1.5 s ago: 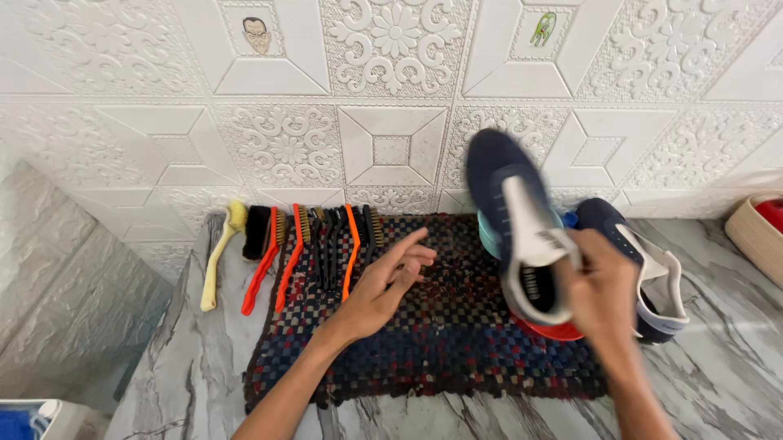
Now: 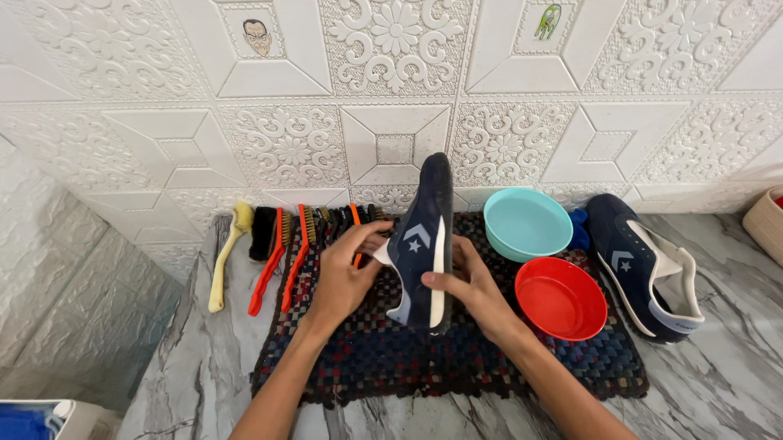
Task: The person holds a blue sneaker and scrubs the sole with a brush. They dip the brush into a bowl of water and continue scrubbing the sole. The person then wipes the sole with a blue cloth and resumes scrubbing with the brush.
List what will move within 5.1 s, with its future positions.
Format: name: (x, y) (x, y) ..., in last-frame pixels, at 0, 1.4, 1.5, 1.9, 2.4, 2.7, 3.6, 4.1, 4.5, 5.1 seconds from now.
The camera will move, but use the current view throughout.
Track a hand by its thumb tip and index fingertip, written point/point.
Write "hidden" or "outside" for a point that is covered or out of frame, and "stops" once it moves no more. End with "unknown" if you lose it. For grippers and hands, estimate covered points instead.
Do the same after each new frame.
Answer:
navy sneaker with black sole: (422, 244) (393, 237) (391, 236) (336, 211) (302, 213) (288, 210) (293, 219) (320, 217) (301, 211) (333, 228)
left hand: (393, 258)/(393, 229) (379, 237)/(398, 240) (379, 237)/(397, 245) (324, 209)/(349, 224) (289, 223)/(283, 202) (278, 221)/(273, 204) (297, 233)/(270, 218) (321, 237)/(289, 217) (295, 236)/(285, 207) (325, 236)/(314, 210)
right hand: (418, 282)/(432, 244) (398, 336)/(423, 240) (399, 331)/(421, 238) (447, 259)/(435, 262) (399, 292)/(397, 289) (366, 281)/(362, 277) (336, 294)/(331, 289) (344, 304)/(353, 300) (402, 303)/(401, 301) (438, 302)/(439, 304)

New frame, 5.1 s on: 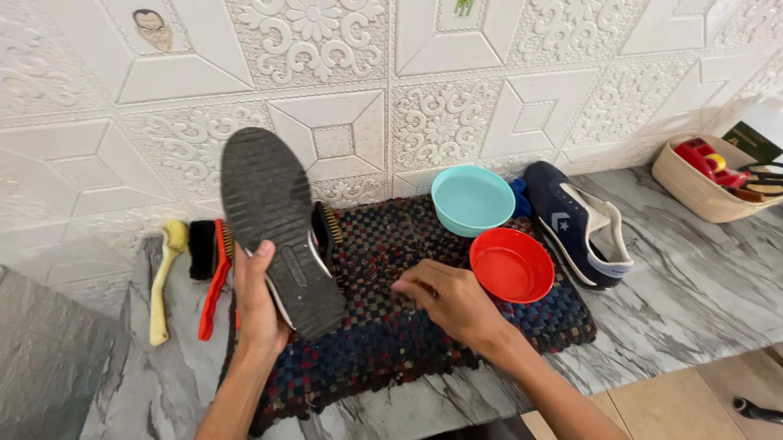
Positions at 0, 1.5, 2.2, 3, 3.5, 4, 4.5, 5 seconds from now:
navy sneaker with black sole: (279, 232) (255, 227) (281, 236) (276, 233) (276, 236) (271, 236) (282, 233) (270, 231)
left hand: (271, 243)/(255, 217) (247, 239)/(228, 217) (289, 242)/(242, 229) (300, 247)/(242, 230) (298, 241)/(244, 228) (296, 245)/(237, 230) (304, 254)/(253, 232) (299, 255)/(240, 237)
right hand: (399, 291)/(400, 293) (327, 280)/(324, 274) (314, 294)/(307, 288) (323, 288)/(317, 286) (318, 292)/(310, 283) (323, 297)/(325, 283) (325, 286)/(324, 288) (324, 290)/(321, 281)

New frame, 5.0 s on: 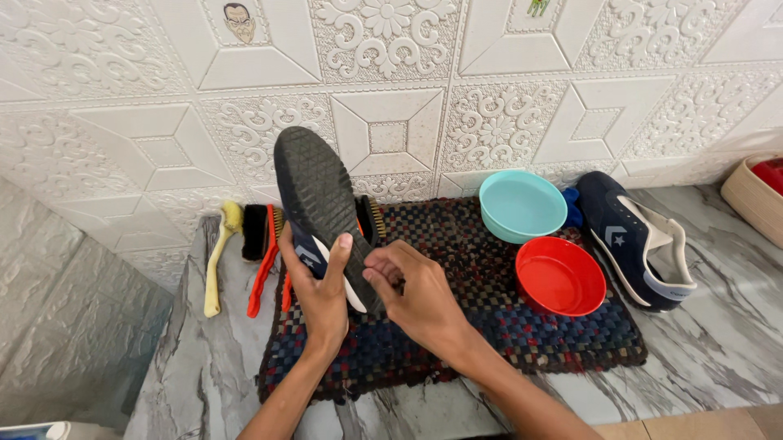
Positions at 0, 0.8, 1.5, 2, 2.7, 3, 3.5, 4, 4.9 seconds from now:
navy sneaker with black sole: (324, 218) (326, 223) (329, 221) (329, 218) (317, 217) (299, 211) (264, 210) (239, 211) (299, 220)
thin black brush: hidden hidden hidden hidden hidden hidden hidden (334, 244) (424, 198)
left hand: (350, 243)/(295, 221) (343, 249)/(304, 224) (349, 250)/(301, 226) (346, 242)/(305, 221) (304, 223)/(299, 206) (283, 220)/(300, 214) (244, 216)/(276, 209) (213, 214)/(252, 207) (283, 222)/(309, 222)
right hand: (371, 279)/(368, 270) (368, 288)/(368, 288) (375, 284)/(373, 281) (375, 281)/(379, 280) (419, 259)/(410, 260) outside (398, 263)/(404, 265) (340, 265)/(354, 270) (443, 227)/(437, 204)

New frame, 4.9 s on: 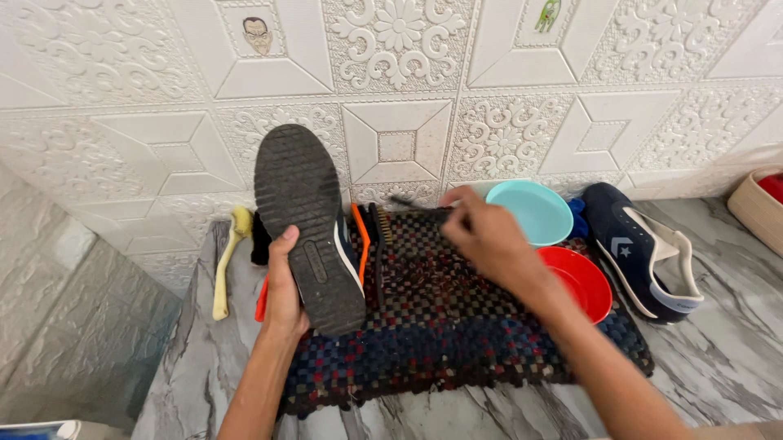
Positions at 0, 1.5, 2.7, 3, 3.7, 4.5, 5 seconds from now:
navy sneaker with black sole: (308, 227) (402, 256) (413, 302) (412, 302) (410, 300) (405, 302) (403, 305)
thin black brush: (431, 208) (600, 276) (498, 199) (473, 195) (462, 197) (451, 184) (446, 194)
left hand: (293, 228)/(318, 229) (377, 222)/(407, 225) (374, 225)/(424, 225) (384, 232)/(417, 228) (379, 233)/(415, 237) (375, 232)/(405, 252) (365, 244)/(384, 232)
right hand: (449, 236)/(444, 214) (618, 301)/(613, 284) (477, 214)/(491, 212) (442, 218)/(460, 214) (425, 220)/(438, 217) (415, 218)/(433, 207) (404, 237)/(427, 219)

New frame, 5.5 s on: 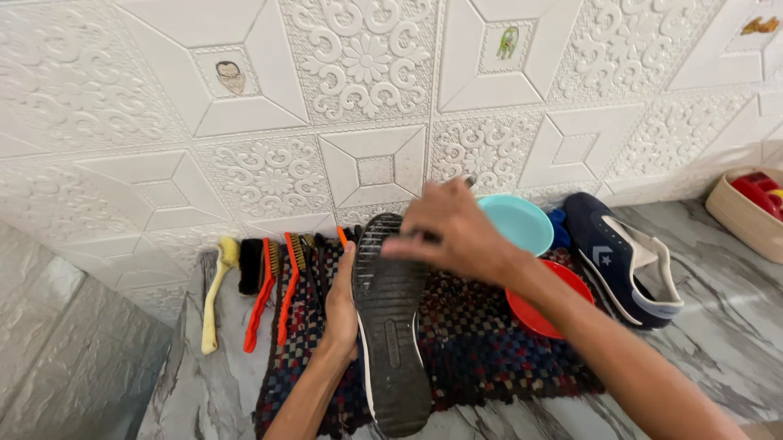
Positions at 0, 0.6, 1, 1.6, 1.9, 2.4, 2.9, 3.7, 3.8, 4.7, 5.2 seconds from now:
navy sneaker with black sole: (389, 321) (386, 316) (379, 312) (374, 312) (379, 313) (395, 324) (390, 322) (387, 317) (385, 321) (386, 323) (364, 303)
thin black brush: (426, 226) (467, 204) (541, 213) (575, 269) (576, 292) (458, 252) (436, 226) (439, 205) (429, 244) (418, 232) (462, 298)
left hand: (343, 269)/(359, 252) (360, 255)/(360, 241) (341, 250)/(356, 244) (329, 252)/(347, 243) (336, 252)/(353, 244) (356, 257)/(382, 264) (349, 255)/(374, 260) (359, 271)/(360, 247) (358, 273)/(359, 248) (357, 276)/(359, 255) (315, 238)/(341, 251)
right hand: (381, 267)/(410, 249) (430, 219)/(455, 214) (542, 227)/(538, 218) (584, 288)/(579, 271) (592, 309)/(578, 292) (432, 268)/(448, 270) (404, 248)/(410, 250) (409, 226)/(415, 220) (392, 271)/(395, 268) (384, 260)/(395, 255) (447, 307)/(448, 296)

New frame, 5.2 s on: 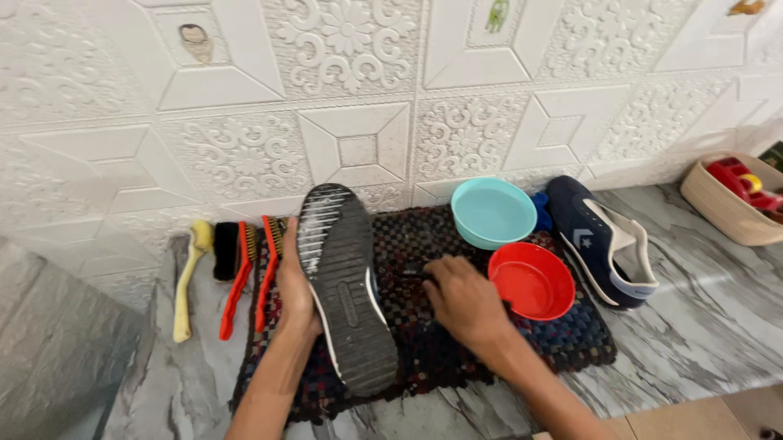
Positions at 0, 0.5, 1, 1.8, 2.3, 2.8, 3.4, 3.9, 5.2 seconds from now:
navy sneaker with black sole: (343, 287) (335, 286) (324, 282) (381, 288) (376, 288) (367, 288) (351, 286) (345, 284) (323, 271)
navy sneaker with black sole: (599, 241) (599, 241) (618, 234) (125, 365) (154, 355) (172, 353) stops
thin black brush: (443, 281) (447, 306) stops
blue cloth: (541, 210) (541, 210) (541, 210) (541, 210) (541, 210) (541, 210) (559, 213) (608, 162) (464, 172)
left hand: (290, 221)/(318, 234) (286, 227)/(308, 223) (273, 226)/(299, 223) (326, 236)/(340, 227) (324, 237)/(348, 228) (316, 232)/(339, 230) (305, 227)/(328, 232) (295, 228)/(317, 221) (267, 225)/(292, 216)
right hand: (427, 290)/(429, 279) (623, 252)/(648, 228) (656, 250)/(668, 269) (175, 382)/(185, 378) (158, 391)/(173, 371) (132, 425)/(176, 383) (546, 240)/(553, 196) (621, 172)/(625, 159) (449, 35)/(450, 93)

